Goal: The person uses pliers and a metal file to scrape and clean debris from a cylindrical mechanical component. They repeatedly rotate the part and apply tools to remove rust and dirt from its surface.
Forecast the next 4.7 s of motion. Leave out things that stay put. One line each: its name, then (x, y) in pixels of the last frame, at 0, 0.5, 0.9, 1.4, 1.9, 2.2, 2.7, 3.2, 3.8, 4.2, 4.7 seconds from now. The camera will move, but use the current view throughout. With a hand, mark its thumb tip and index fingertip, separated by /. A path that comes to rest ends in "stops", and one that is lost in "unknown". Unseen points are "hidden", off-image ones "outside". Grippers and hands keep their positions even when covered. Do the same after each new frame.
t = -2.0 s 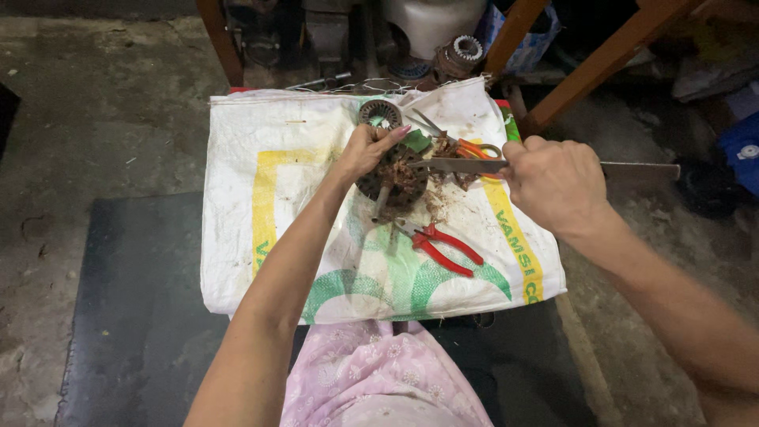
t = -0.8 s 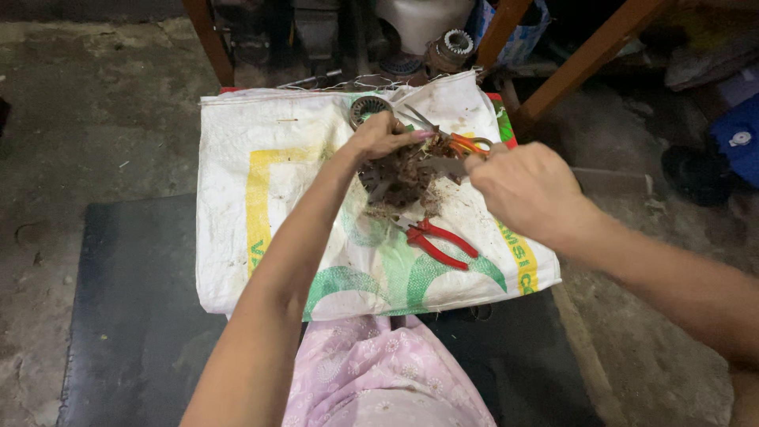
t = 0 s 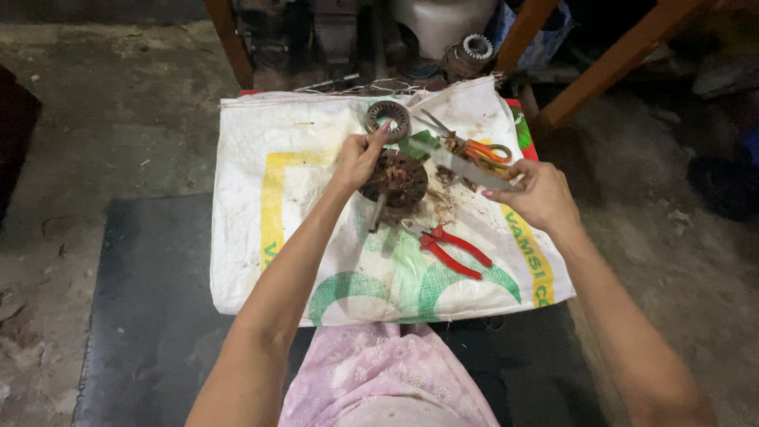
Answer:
flat metal file: (474, 173) (420, 162) (409, 160) (411, 166) (408, 168) (453, 160) (454, 184) stops
red-handled pliers: (445, 247) (445, 247) (445, 247) (445, 247) (445, 247) (445, 247) (432, 242) (437, 240) (446, 188) (441, 162) (434, 174)
left hand: (383, 131)/(374, 162) (390, 108)/(387, 143) (384, 181)/(372, 188) (384, 200)/(375, 211) (368, 190)/(369, 180) (369, 192)/(369, 180) (366, 193)/(364, 180) (363, 195)/(362, 179) (369, 205)/(363, 173) stops
right hand: (490, 201)/(509, 185) (415, 194)/(422, 187) (409, 195)/(420, 193) (416, 195)/(427, 190) (403, 196)/(412, 191) (448, 189)/(463, 183) (428, 252)/(442, 219) (455, 268)/(447, 241) (472, 212)/(467, 199) (460, 184)/(458, 170) (468, 211)/(458, 177)

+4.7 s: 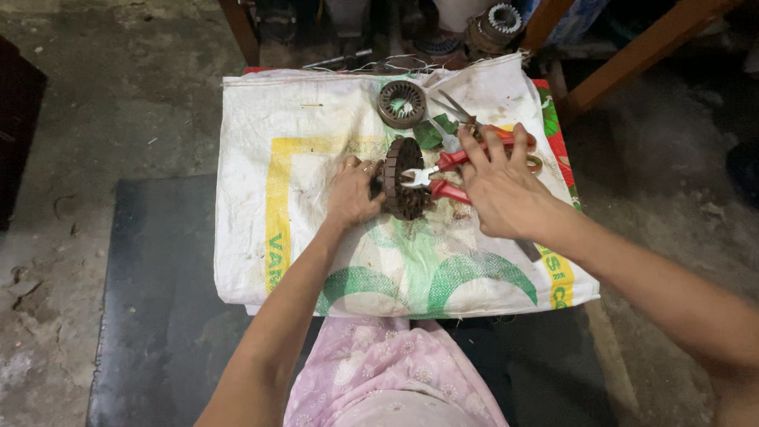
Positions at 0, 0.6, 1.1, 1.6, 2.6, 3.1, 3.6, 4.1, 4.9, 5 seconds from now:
red-handled pliers: (458, 173) (453, 174) (450, 170) (447, 169) (462, 167) (455, 169) (451, 207) (464, 201) (457, 181) (454, 180)
right hand: (493, 211)/(484, 172) (487, 211)/(484, 175) (476, 194)/(481, 169) (466, 183)/(475, 155) (498, 202)/(498, 169) (476, 189)/(482, 153) (460, 221)/(457, 211) (465, 230)/(458, 220) (477, 210)/(481, 181) (473, 202)/(477, 175)

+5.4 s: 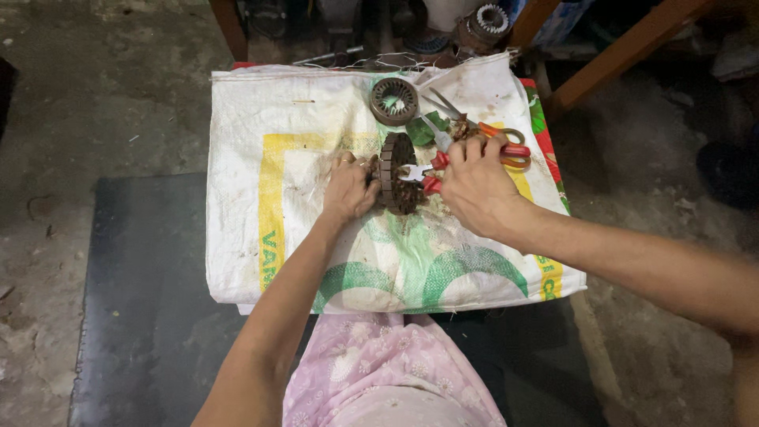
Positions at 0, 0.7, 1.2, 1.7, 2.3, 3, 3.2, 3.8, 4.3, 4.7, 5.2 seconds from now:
red-handled pliers: (447, 172) (448, 162) (464, 179) (451, 192) (445, 156) (458, 147) (462, 170) (454, 172) (451, 176) (451, 171) (452, 179)
left hand: (376, 183)/(376, 163) (374, 186)/(372, 168) (376, 182)/(372, 176) (375, 183)/(369, 171) (375, 187)/(369, 176) (374, 187)/(367, 175) (374, 186)/(367, 177) (375, 186)/(366, 175) (377, 185)/(364, 181) (374, 185)/(365, 176) (374, 186)/(366, 171)
right hand: (461, 189)/(469, 167) (465, 174)/(473, 160) (498, 206)/(481, 187) (473, 215)/(473, 203) (468, 158)/(475, 147) (481, 156)/(486, 144) (493, 179)/(493, 161) (476, 183)/(472, 159) (479, 187)/(467, 158) (478, 185)/(467, 154) (470, 186)/(475, 159)

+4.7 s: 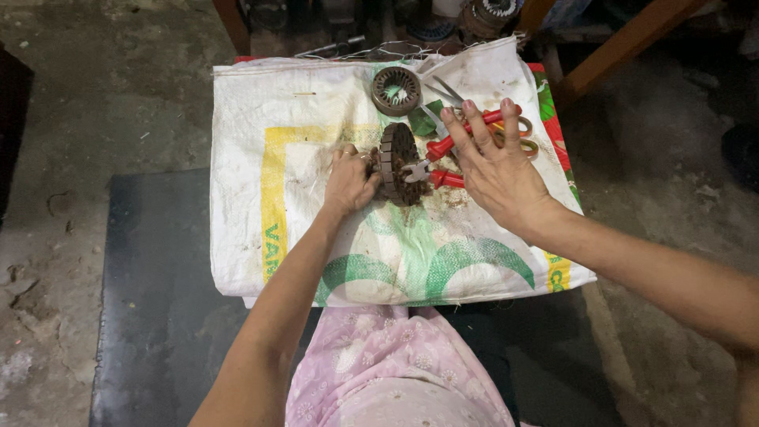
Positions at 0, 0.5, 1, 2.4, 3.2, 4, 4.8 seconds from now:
right hand: (482, 173)/(470, 142) (473, 175)/(479, 147) (472, 174)/(477, 150) (476, 181)/(468, 161) (470, 173)/(467, 155) (464, 154)/(472, 155) (492, 175)/(491, 162)

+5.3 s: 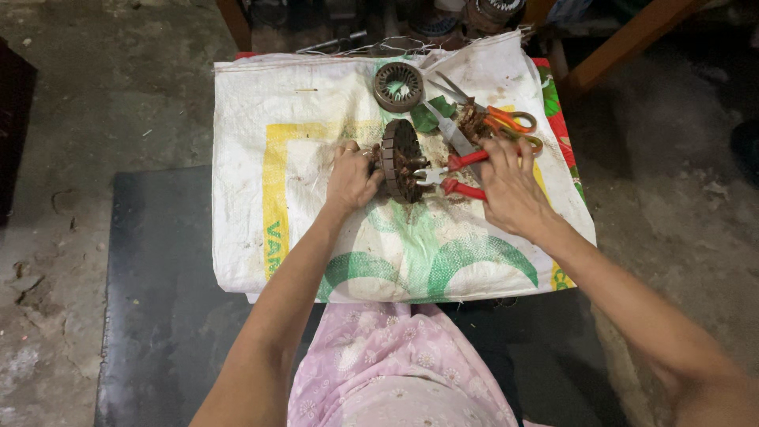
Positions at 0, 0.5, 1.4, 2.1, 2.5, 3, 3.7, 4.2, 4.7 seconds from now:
red-handled pliers: (465, 176) (464, 163) (445, 225) (455, 209) (453, 216) (440, 214) (441, 226) (448, 214) (448, 216)
left hand: (380, 174)/(370, 164) (381, 172)/(372, 166) (378, 176)/(365, 167) (379, 167)/(387, 147) (383, 172)/(384, 156) (387, 170)/(383, 161) (382, 176)/(382, 164) stops
right hand: (489, 195)/(490, 171) (492, 166)/(492, 156) (445, 254)/(438, 248) (448, 240)/(457, 227) (448, 244)/(459, 238) (429, 242)/(452, 248) (438, 258)/(445, 255) (448, 244)/(463, 245) (454, 255)/(463, 241)

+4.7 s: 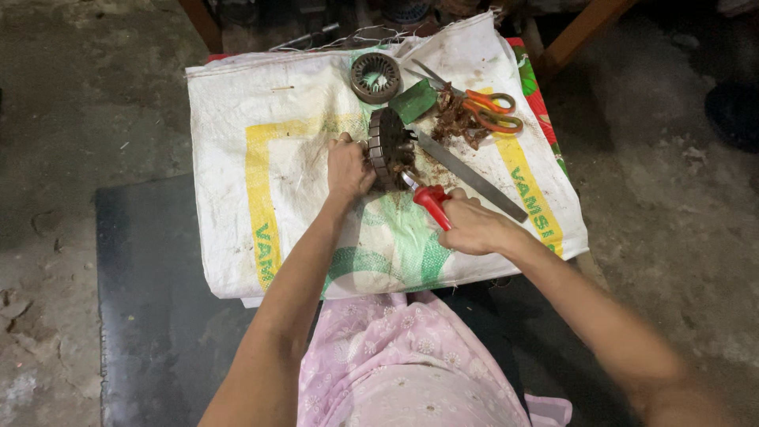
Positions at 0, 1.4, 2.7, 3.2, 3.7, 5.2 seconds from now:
red-handled pliers: (434, 204) (426, 207) (413, 200) (417, 202) (435, 213) (417, 206)
right hand: (444, 243)/(451, 228) (429, 243)/(437, 237) (414, 235)/(433, 237) (422, 235)/(435, 238) (433, 226)/(422, 221) (424, 236)/(428, 230)

